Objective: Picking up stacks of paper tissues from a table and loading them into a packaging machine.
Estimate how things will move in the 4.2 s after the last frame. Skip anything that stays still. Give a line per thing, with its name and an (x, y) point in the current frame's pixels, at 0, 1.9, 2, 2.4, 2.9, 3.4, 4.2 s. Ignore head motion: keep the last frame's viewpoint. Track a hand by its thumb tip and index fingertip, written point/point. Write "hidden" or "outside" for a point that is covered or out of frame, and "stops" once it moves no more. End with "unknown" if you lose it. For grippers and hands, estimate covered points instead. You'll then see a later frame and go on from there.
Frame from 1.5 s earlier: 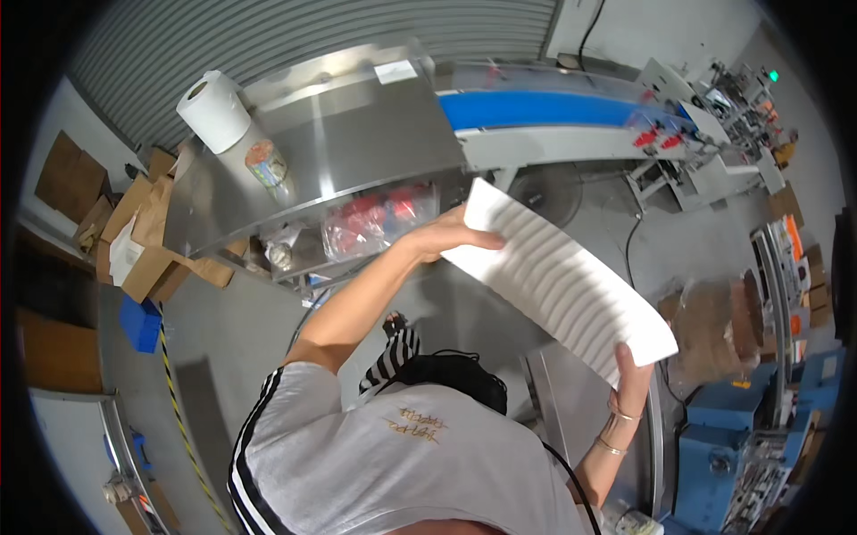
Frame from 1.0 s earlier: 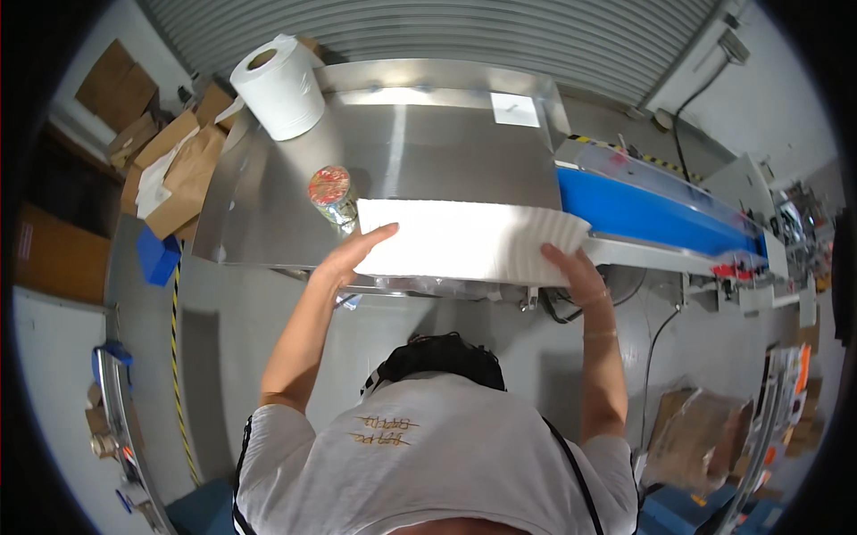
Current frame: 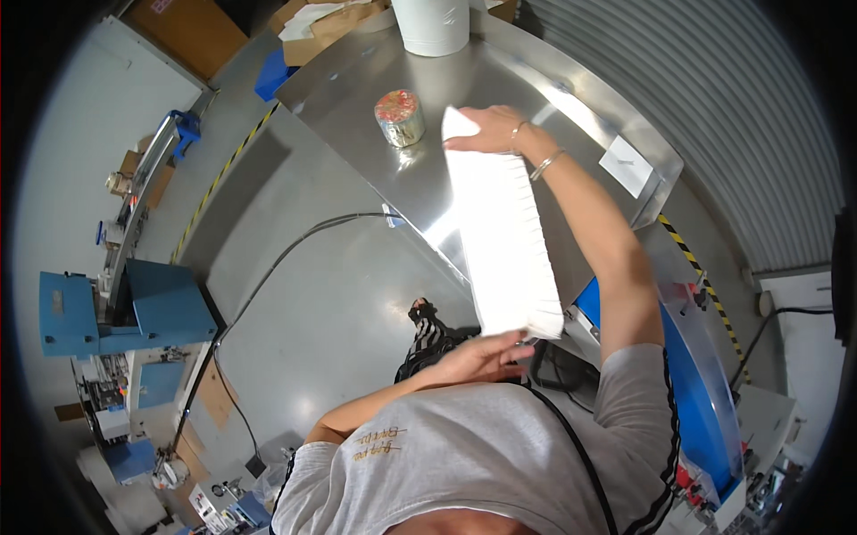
long row of white tissues: (502, 234) (500, 218) (501, 218) (505, 218) (497, 216) (500, 213) (491, 205)
small white tissue stack: hidden hidden hidden (597, 309) (655, 337) (699, 398) (699, 398)
small white tissue stack: hidden hidden hidden hidden hidden (592, 307) (695, 388)
left hand: (515, 333)/(531, 335) (541, 307)/(566, 293) (540, 307)/(566, 294) (544, 305)/(563, 284) (535, 293)/(555, 280) (537, 296)/(556, 282) (524, 284)/(544, 275)
right hand: (448, 147)/(464, 117) (573, 307)/(590, 278) (574, 307)/(590, 280) (570, 306)/(580, 286) (660, 328)/(681, 334) (568, 305)/(575, 282) (568, 297)/(582, 267)

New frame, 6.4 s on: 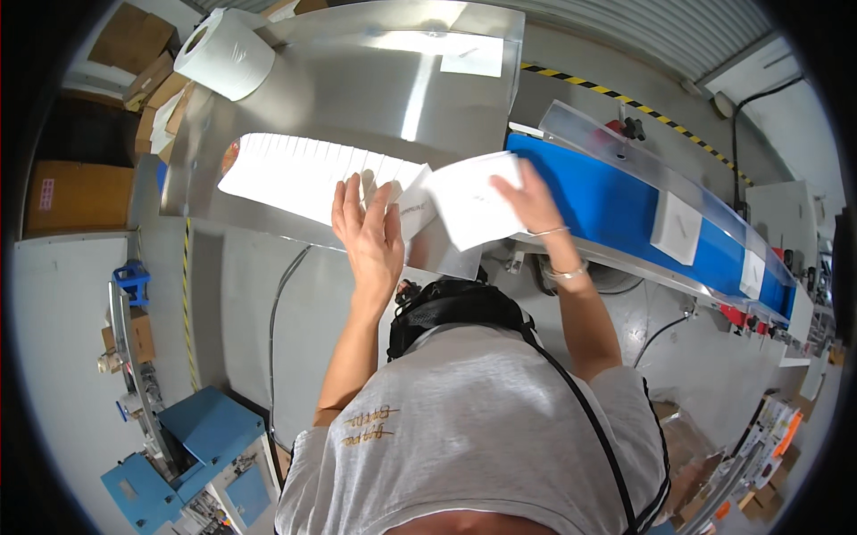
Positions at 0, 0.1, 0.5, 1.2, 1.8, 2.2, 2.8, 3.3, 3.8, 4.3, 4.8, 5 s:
long row of white tissues: (321, 181) (322, 182) (332, 177) (319, 179) (316, 178) (317, 175) (319, 174) (305, 175) (303, 174) (303, 174) (297, 174) (296, 171)
small white tissue stack: (475, 199) (540, 182) (734, 268) (734, 268) (734, 268) (734, 268) (734, 268) hidden hidden hidden hidden hidden
small white tissue stack: hidden hidden hidden (448, 211) (595, 189) (720, 261) (720, 261) (720, 261) (720, 261) (720, 261) hidden hidden
small white tissue stack: hidden hidden hidden hidden hidden (428, 202) (619, 203) (759, 301) stops
small white tissue stack: hidden hidden hidden hidden hidden hidden hidden hidden (440, 195) (699, 248) stops
small white tissue stack: hidden hidden hidden hidden hidden hidden hidden hidden hidden (393, 188) (477, 185) (577, 188)
left hand: (394, 211)/(389, 187) (389, 212)/(393, 190) (395, 211)/(400, 189) (405, 218)/(407, 204) (381, 207)/(387, 189) (388, 208)/(392, 189) (368, 201)/(372, 178) (377, 206)/(379, 186) (369, 198)/(360, 177) (362, 202)/(369, 185) (355, 193)/(350, 169) (352, 191)/(351, 169)
right hand: (496, 178)/(502, 173) (566, 165)/(573, 172) (501, 175)/(513, 142) (441, 216)/(440, 186) (604, 172)/(633, 166) (423, 205)/(418, 172) (587, 170)/(619, 153) (419, 192)/(413, 151) (488, 175)/(493, 178) (480, 196)/(484, 156) (514, 167)/(521, 173) (604, 184)/(618, 184)

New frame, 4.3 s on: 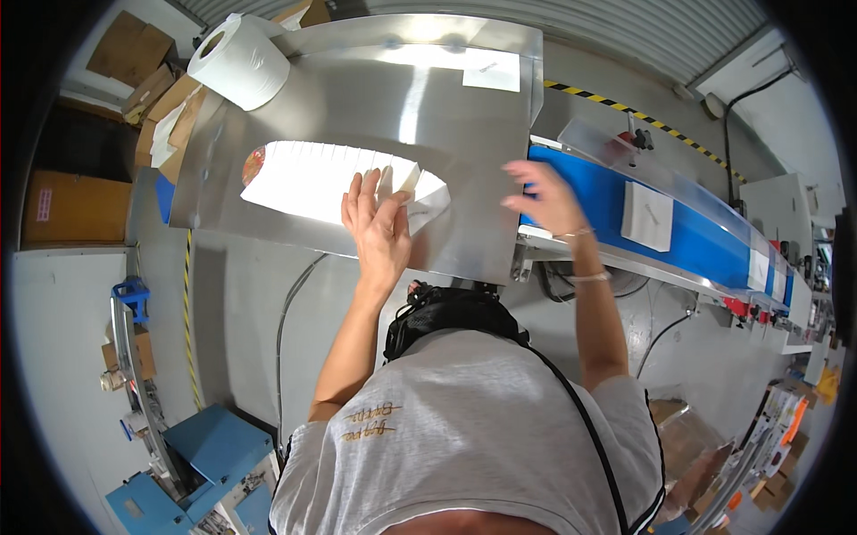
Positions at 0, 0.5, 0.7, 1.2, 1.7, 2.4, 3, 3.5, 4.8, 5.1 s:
long row of white tissues: (337, 183) (332, 183) (331, 180) (327, 181) (324, 178) (319, 174) (320, 176) (309, 177) stops
small white tissue stack: (430, 198) (516, 195) (598, 197) (740, 237) (740, 237) (740, 237) (740, 237) (740, 237) hidden hidden
small white tissue stack: hidden hidden hidden (421, 191) (521, 188) (723, 241) (723, 241) (723, 241) hidden hidden
small white tissue stack: hidden hidden hidden hidden hidden (384, 177) (745, 237) stops
small white tissue stack: hidden hidden hidden hidden hidden hidden hidden (354, 176) (644, 188) (644, 188)
small white tissue stack: hidden hidden hidden hidden hidden hidden hidden hidden (388, 179) (454, 187)
left hand: (398, 212)/(406, 195) (391, 203)/(386, 179) (388, 201)/(388, 179) (390, 206)/(397, 189) (380, 202)/(380, 180) (386, 202)/(390, 177) (368, 194)/(368, 173) (366, 199)/(375, 184) (364, 197)/(370, 177) (343, 191)/(337, 167)
right hand: (509, 206)/(511, 168) (537, 178)/(542, 183) (616, 191)/(628, 191) (449, 195)/(443, 163) (543, 180)/(546, 181) (432, 199)/(425, 170) (589, 172)/(608, 157) (422, 213)/(406, 178) (404, 196)/(393, 163) (476, 177)/(480, 174)

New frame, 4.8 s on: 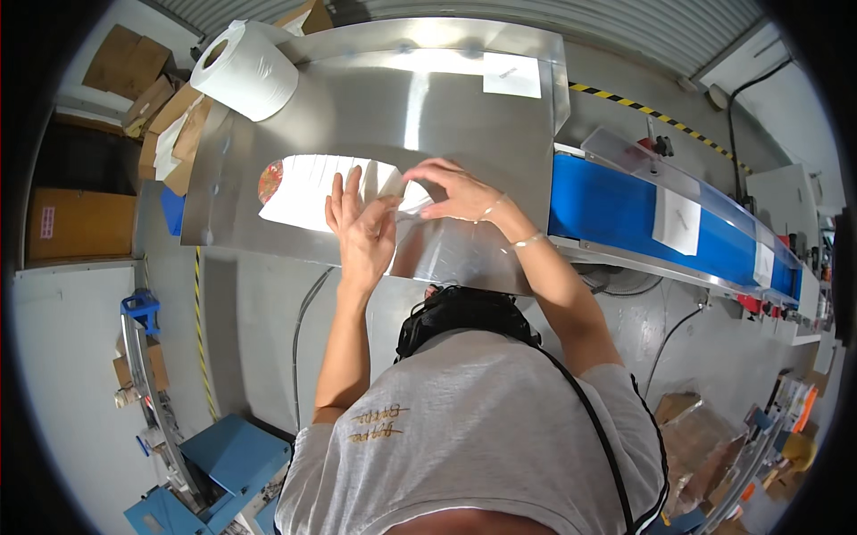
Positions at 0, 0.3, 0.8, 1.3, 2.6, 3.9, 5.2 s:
long row of white tissues: (327, 191) (328, 194) (325, 194) (320, 195) (321, 188) (310, 189) (304, 184)
small white tissue stack: (415, 199) (480, 203) (641, 209) (641, 209) (641, 209) hidden hidden
small white tissue stack: hidden hidden (393, 196) (465, 203) (728, 247) (728, 247) hidden
small white tissue stack: hidden hidden hidden hidden (602, 194) (776, 273) (776, 273)
left hand: (386, 216)/(392, 195) (364, 210)/(356, 185) (367, 210)/(373, 192) (351, 206)/(349, 184) (343, 206)/(345, 186) (332, 206)/(338, 187) (335, 201)/(334, 183)
right hand: (426, 211)/(413, 178) (497, 188)/(499, 184) (503, 187)/(506, 154) (478, 187)/(485, 183) (613, 187)/(634, 189) (479, 182)/(477, 151) (365, 191)/(359, 167)

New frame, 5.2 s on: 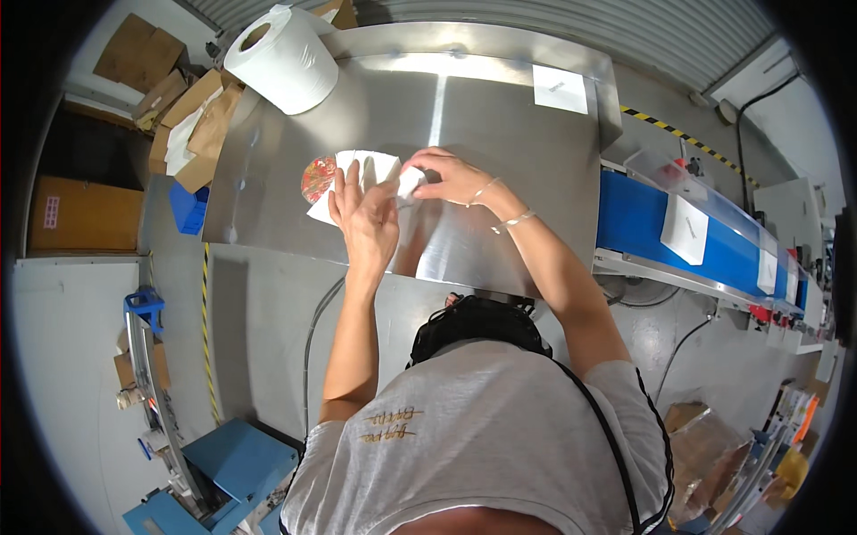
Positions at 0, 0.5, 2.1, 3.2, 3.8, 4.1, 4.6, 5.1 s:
long row of white tissues: (356, 181) (364, 182) (367, 179) (510, 209) hidden hidden hidden hidden
small white tissue stack: (411, 183) (572, 197) (801, 286) (801, 286) (801, 286) hidden hidden hidden
small white tissue stack: hidden hidden (384, 180) (667, 220) (715, 239) stops
small white tissue stack: hidden hidden (349, 163) (540, 210) (624, 239) (648, 257) (691, 239) (767, 283)
left hand: (389, 202)/(389, 182) (362, 193)/(359, 172) (357, 196)/(358, 179) (484, 224)/(486, 206) (582, 259)/(600, 243) (597, 243)/(600, 225) (586, 253)/(586, 228) (567, 243)/(570, 235)
right hand: (418, 193)/(410, 167) (591, 182)/(595, 185) (563, 178)/(576, 156) (676, 216)/(680, 215) (620, 216)/(581, 223) (620, 264)/(618, 211) (693, 228)/(690, 231) (676, 313)/(674, 315)

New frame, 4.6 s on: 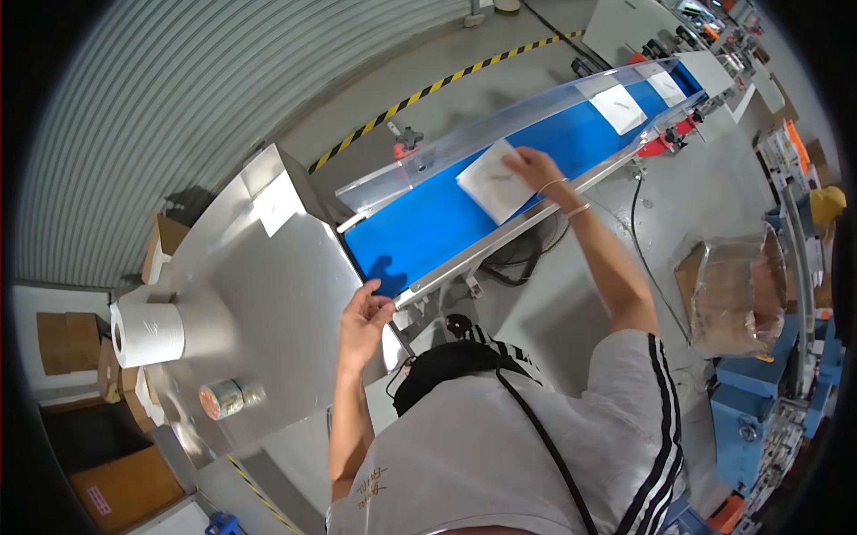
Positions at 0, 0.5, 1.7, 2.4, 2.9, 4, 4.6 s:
small white tissue stack: (497, 181) (626, 123) (626, 123) hidden hidden hidden hidden
left hand: (390, 306)/(379, 283) (385, 301)/(384, 292) (436, 331)/(437, 312) (563, 490)/(573, 486) (587, 499)/(597, 494) outside outside
right hand: (503, 160)/(509, 161) (567, 240)/(569, 242) (470, 448)/(468, 449) (460, 509)/(458, 505) (478, 525)/(475, 521) outside outside

